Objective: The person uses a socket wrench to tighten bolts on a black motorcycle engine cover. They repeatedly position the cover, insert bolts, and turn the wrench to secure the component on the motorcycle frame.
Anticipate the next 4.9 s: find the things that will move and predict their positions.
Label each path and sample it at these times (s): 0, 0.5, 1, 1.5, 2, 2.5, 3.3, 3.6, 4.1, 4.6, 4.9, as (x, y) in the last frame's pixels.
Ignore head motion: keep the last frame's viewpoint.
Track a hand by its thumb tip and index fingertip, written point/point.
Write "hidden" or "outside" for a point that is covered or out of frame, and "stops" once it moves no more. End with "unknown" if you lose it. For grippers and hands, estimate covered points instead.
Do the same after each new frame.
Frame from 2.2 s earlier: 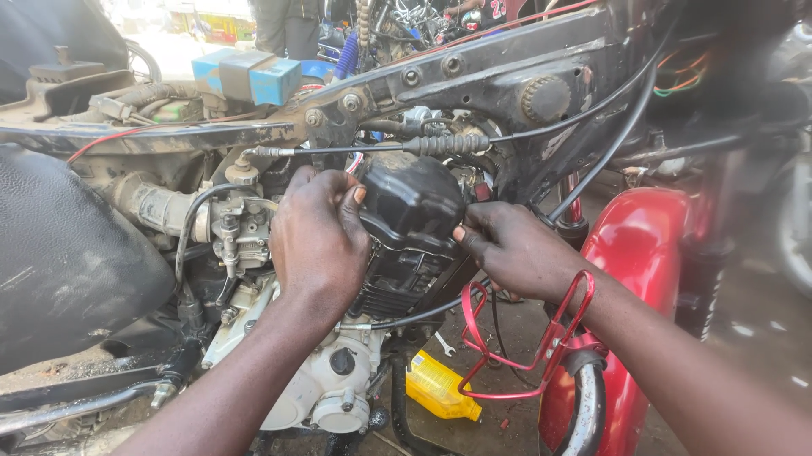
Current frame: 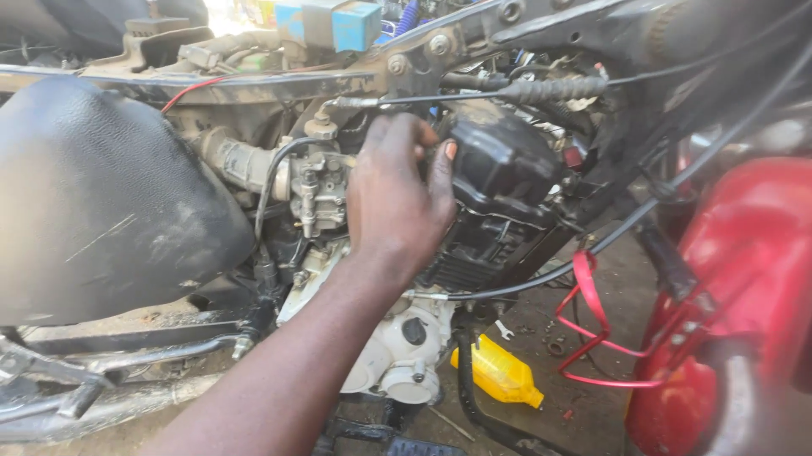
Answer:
silver socket wrench: hidden hidden hidden (537, 138) (378, 144) (511, 129) (474, 49) (451, 146) (465, 139) (449, 133) (463, 127)
left hand: (445, 146)/(434, 144) (450, 145)/(444, 143) (425, 133)/(446, 121) (422, 140)/(447, 128) (426, 157)/(443, 137) (445, 156)/(445, 128) (434, 156)/(439, 144) (429, 166)/(425, 118) (372, 157)/(401, 114) (375, 161)/(406, 127) (378, 162)/(411, 127)

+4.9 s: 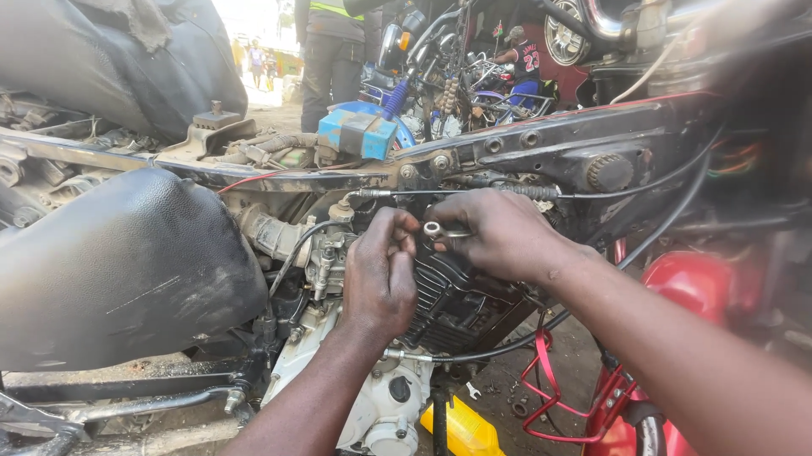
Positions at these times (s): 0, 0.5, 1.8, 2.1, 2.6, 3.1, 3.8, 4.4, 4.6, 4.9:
silver socket wrench: (455, 233) (448, 234) (446, 232) (435, 254) (565, 219) (620, 249) (596, 282) stops
long steel bolt: hidden hidden hidden hidden (483, 254) (578, 274) (548, 283) stops
left hand: (394, 252)/(419, 230) (395, 255)/(419, 225) (399, 248)/(420, 227) (414, 195)/(435, 198) (443, 252)/(439, 245) (446, 244)/(437, 249) (448, 243)/(435, 243) (447, 238)/(439, 247) (452, 243)/(440, 245) (447, 239)/(442, 248)
right hand: (442, 237)/(437, 243) (433, 235)/(432, 239) (442, 235)/(435, 239) (429, 269)/(422, 263) (497, 243)/(496, 243) (595, 254)/(586, 255) (558, 267)/(553, 273) stops

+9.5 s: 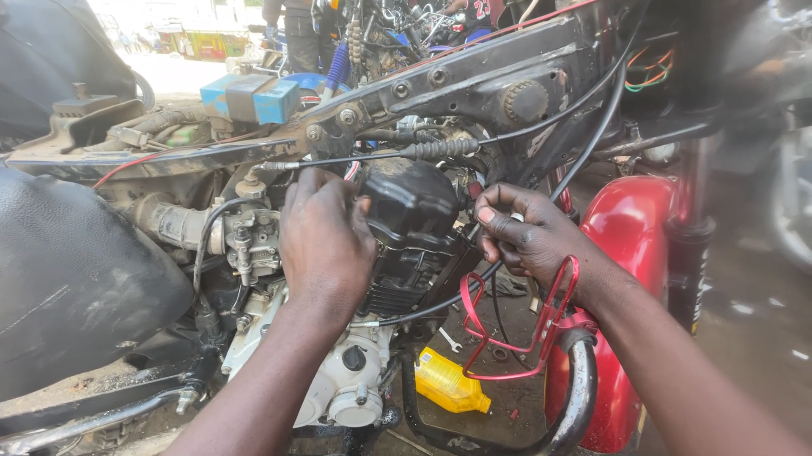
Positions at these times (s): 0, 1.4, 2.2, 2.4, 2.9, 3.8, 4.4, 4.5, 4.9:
right hand: (480, 213)/(472, 218) (479, 211)/(474, 215) (479, 209)/(474, 212) (477, 211)/(475, 215) (477, 210)/(472, 207) (474, 219)/(457, 225) (456, 225)/(455, 237) stops

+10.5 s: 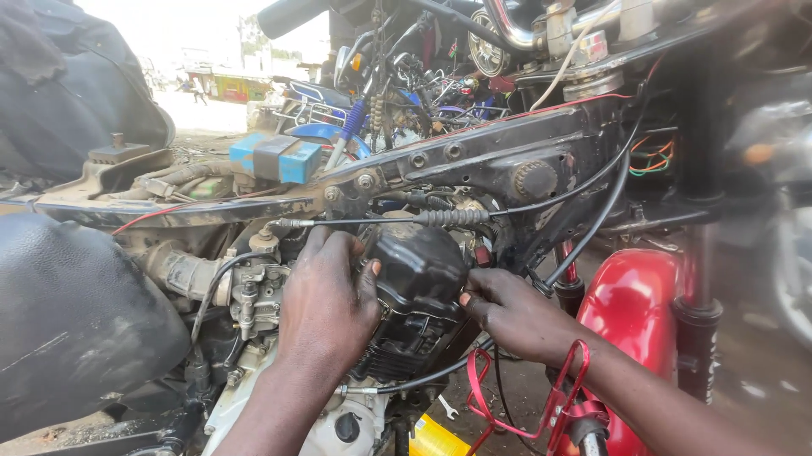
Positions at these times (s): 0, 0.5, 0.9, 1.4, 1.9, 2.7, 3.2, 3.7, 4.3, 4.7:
left hand: (369, 265)/(364, 267) (367, 263)/(362, 261) (363, 260)/(367, 269) (367, 265)/(360, 264) (361, 265)/(361, 270) (356, 270)/(363, 267) (353, 274)/(359, 269) (351, 282)/(360, 274) (357, 265)/(368, 278) (360, 264)/(364, 271)

